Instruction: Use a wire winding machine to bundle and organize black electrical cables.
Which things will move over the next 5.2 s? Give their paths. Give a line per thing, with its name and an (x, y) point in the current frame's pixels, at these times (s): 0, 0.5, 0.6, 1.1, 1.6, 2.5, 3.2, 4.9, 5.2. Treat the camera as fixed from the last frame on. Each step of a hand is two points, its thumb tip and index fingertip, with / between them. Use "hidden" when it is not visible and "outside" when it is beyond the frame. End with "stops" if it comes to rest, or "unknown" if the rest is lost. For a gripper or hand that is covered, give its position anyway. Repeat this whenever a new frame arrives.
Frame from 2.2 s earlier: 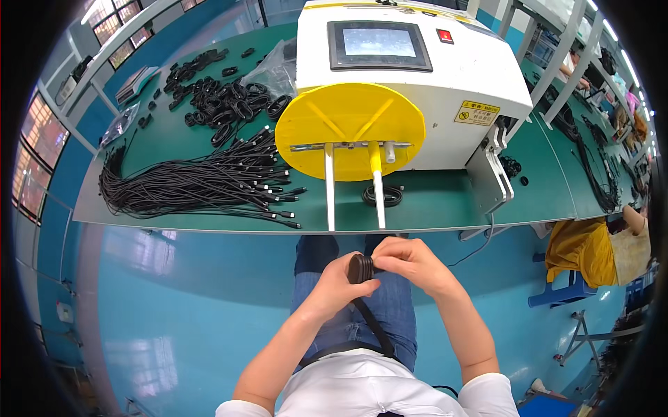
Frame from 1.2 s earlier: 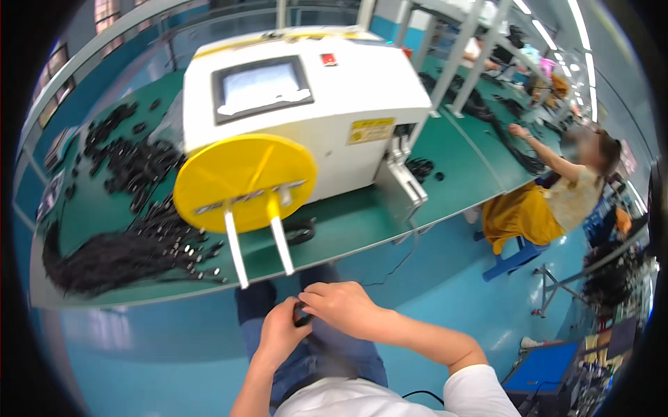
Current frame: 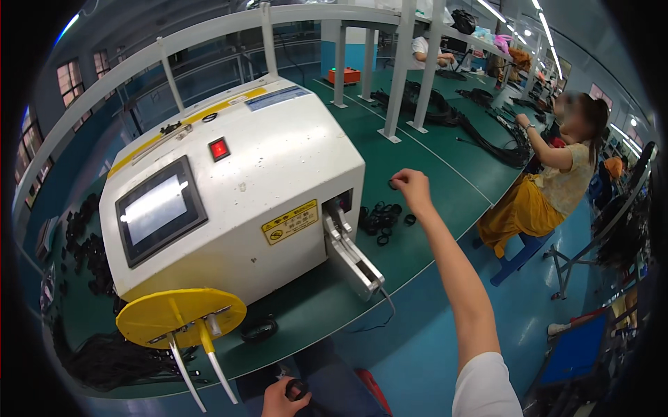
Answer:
black cable: (296, 390) (295, 385) (289, 390) (276, 403) (287, 396) (282, 394) (282, 388) (282, 386) (277, 385)
small black cable strap: (394, 183) (318, 368) (306, 376) (293, 386) (294, 378) (291, 387) (283, 375) (285, 385) (279, 385)
left hand: (309, 395)/(298, 386) (316, 399)/(316, 382) (312, 402)/(309, 388) outside/(294, 399) (300, 404)/(291, 381) (296, 398)/(284, 388) (297, 395)/(280, 376) (277, 401)/(265, 384) (282, 398)/(257, 376)
right hand: (394, 182)/(391, 179) (325, 364)/(317, 361) (313, 371)/(305, 369) (301, 384)/(289, 380) (306, 373)/(304, 373) (294, 388)/(289, 376) (283, 399)/(278, 367) (299, 379)/(277, 368) (294, 377)/(271, 364)

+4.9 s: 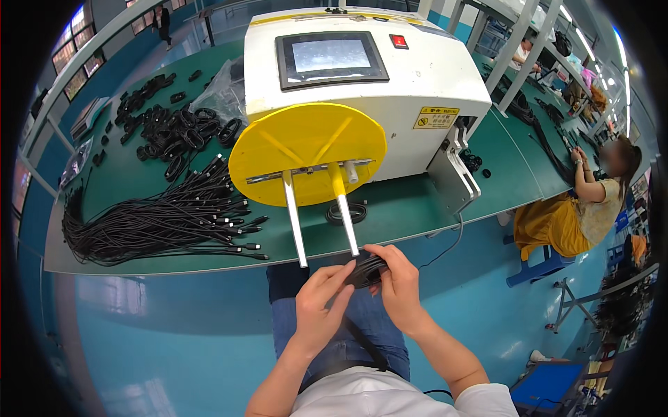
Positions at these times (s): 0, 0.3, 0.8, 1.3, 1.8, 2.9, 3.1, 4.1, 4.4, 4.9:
black cable: (365, 271) (360, 270) (346, 273) (340, 275) (347, 278) (354, 274) (356, 275) (363, 267) (354, 268) (332, 273)
small black cable strap: (369, 270) (363, 270) (347, 271) (356, 271) (351, 274) hidden hidden hidden hidden hidden
left hand: (352, 288)/(352, 264) (357, 286)/(352, 251) (359, 283)/(355, 257) (320, 254)/(350, 259) (342, 264)/(361, 263) (342, 258)/(348, 243) (348, 267)/(345, 246) (352, 280)/(341, 241) (358, 286)/(342, 243) (336, 276)/(337, 254)
right hand: (383, 268)/(369, 250) (376, 267)/(363, 245) (387, 251)/(386, 225) (369, 270)/(362, 264) (350, 288)/(347, 280) (361, 275)/(351, 276) (363, 275)/(353, 275) (376, 260)/(362, 263) (368, 274)/(354, 266) (361, 283)/(351, 262)

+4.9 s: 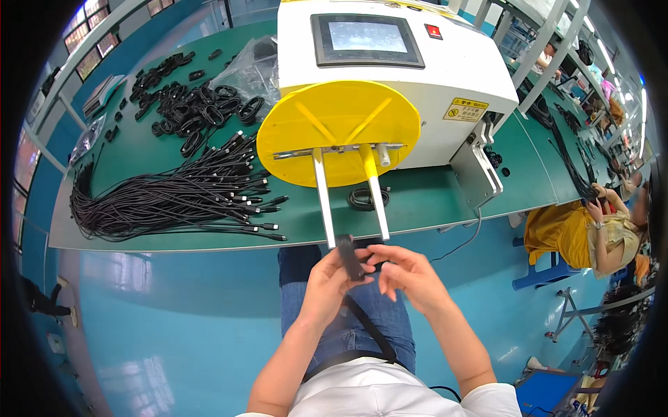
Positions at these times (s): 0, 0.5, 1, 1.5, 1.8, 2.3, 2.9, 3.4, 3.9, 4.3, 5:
black cable: (350, 259) (323, 258) (349, 258) (347, 263) (354, 268) (293, 269) (191, 127) hidden hidden hidden hidden
black cable: hidden hidden hidden hidden hidden hidden hidden (201, 160) (193, 158) (182, 187) (302, 147)
left hand: (354, 262)/(355, 240) (324, 256)/(339, 245) (335, 266)/(338, 250) (334, 267)/(340, 247) (327, 264)/(337, 248) (284, 269)/(291, 249) (203, 131)/(192, 121) (208, 171)/(209, 161) (198, 159)/(198, 151) (249, 169)/(265, 138) (286, 159)/(303, 127)
right hand: (379, 270)/(370, 249) (373, 264)/(362, 256) (351, 259)/(349, 229) (360, 255)/(350, 232) (364, 253)/(353, 234) (345, 244)/(340, 209) (343, 251)/(335, 231) (323, 269)/(310, 254) (328, 274)/(315, 262) (339, 297)/(320, 281) (401, 200)/(399, 191)

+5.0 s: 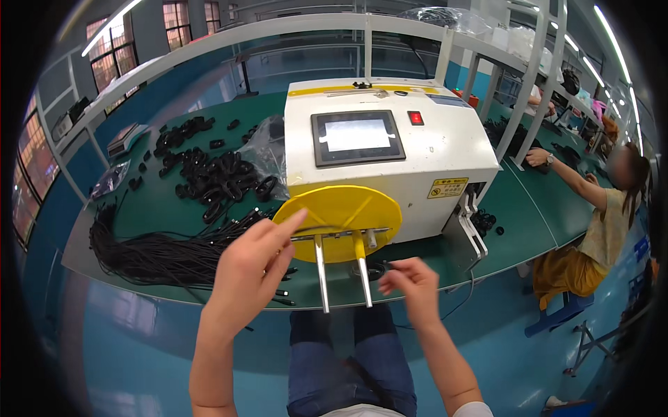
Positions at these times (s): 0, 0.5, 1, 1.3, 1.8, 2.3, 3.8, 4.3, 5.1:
black cable: (308, 231) (324, 232) (317, 232) (306, 245) (295, 256) (304, 273) (351, 274) (340, 273) (362, 270)
left hand: (294, 245)/(305, 222) (304, 237)/(301, 234) (283, 248)/(285, 245) (268, 263)/(274, 264) (263, 276)/(269, 272) (271, 287)/(278, 276) (318, 294)/(321, 296) (296, 293)/(292, 273) (332, 279)/(332, 237)
right hand: (393, 271)/(392, 263) (369, 251)/(373, 247) (369, 245)/(374, 243) (385, 249)/(389, 244) (401, 273)/(401, 264) (403, 284)/(401, 278) (401, 286)/(404, 272) (347, 304)/(347, 297) (371, 246)/(368, 233)

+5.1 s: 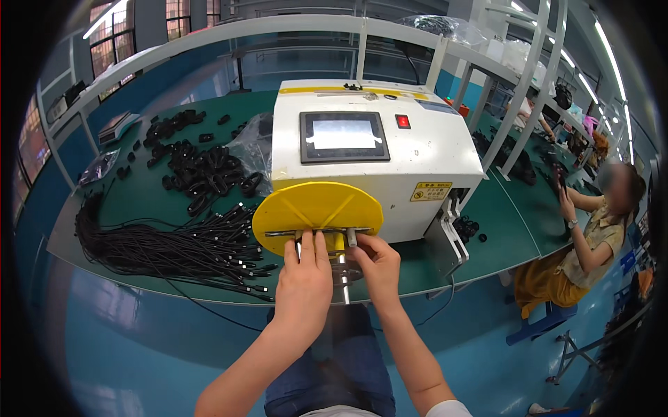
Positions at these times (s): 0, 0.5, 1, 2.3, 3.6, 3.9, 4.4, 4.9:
black cable: (343, 270) (337, 269) (338, 272) (357, 348) (417, 310) (411, 306) (390, 304) (374, 314)
small black cable strap: hidden hidden hidden hidden (450, 300) (438, 302) (488, 239) (394, 327)
left hand: (313, 277)/(315, 235) (319, 281)/(323, 241) (319, 281)/(321, 269) (373, 362)/(367, 358) (433, 316)/(429, 307) (425, 312)/(414, 307) (410, 313)/(396, 308) (397, 326)/(385, 323)
right hand: (353, 247)/(351, 234) (344, 254)/(345, 246) (339, 280)/(338, 265) (476, 258)/(475, 256) (451, 306)/(454, 305) (447, 303)/(449, 304) (488, 238)/(490, 234) (396, 319)/(391, 319)

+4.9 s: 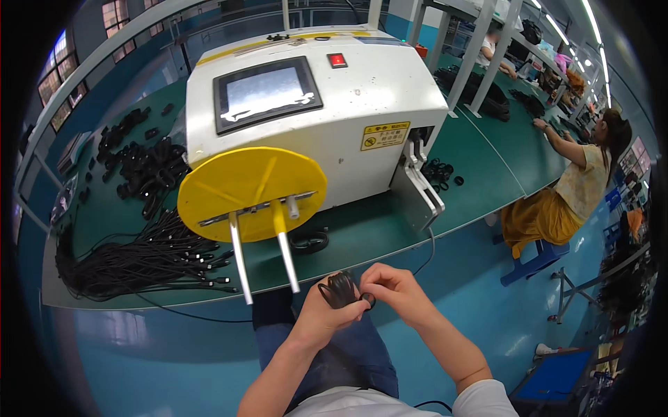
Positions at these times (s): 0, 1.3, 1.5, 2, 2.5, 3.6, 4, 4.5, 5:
black cable: (339, 291) (323, 295) (329, 300) (336, 304) (344, 295) (346, 289) (340, 293) (333, 292) (333, 300)
small black cable strap: (367, 300) (339, 296) (340, 293) (347, 298) (361, 287) (362, 275) (346, 284) hidden hidden
left hand: (368, 300)/(354, 298) (331, 307)/(321, 298) (342, 315)/(332, 305) (349, 321)/(335, 312) (355, 315)/(348, 293) (317, 286)/(322, 268) (330, 300)/(337, 276) (326, 297)/(331, 275) (329, 314)/(332, 270)
right hand: (368, 290)/(363, 291) (350, 306)/(344, 285) (344, 306)/(334, 285) (342, 318)/(335, 308) (349, 299)/(343, 293) (357, 288)/(351, 281) (342, 305)/(334, 288) (339, 302)/(341, 298) (336, 298)/(337, 300)

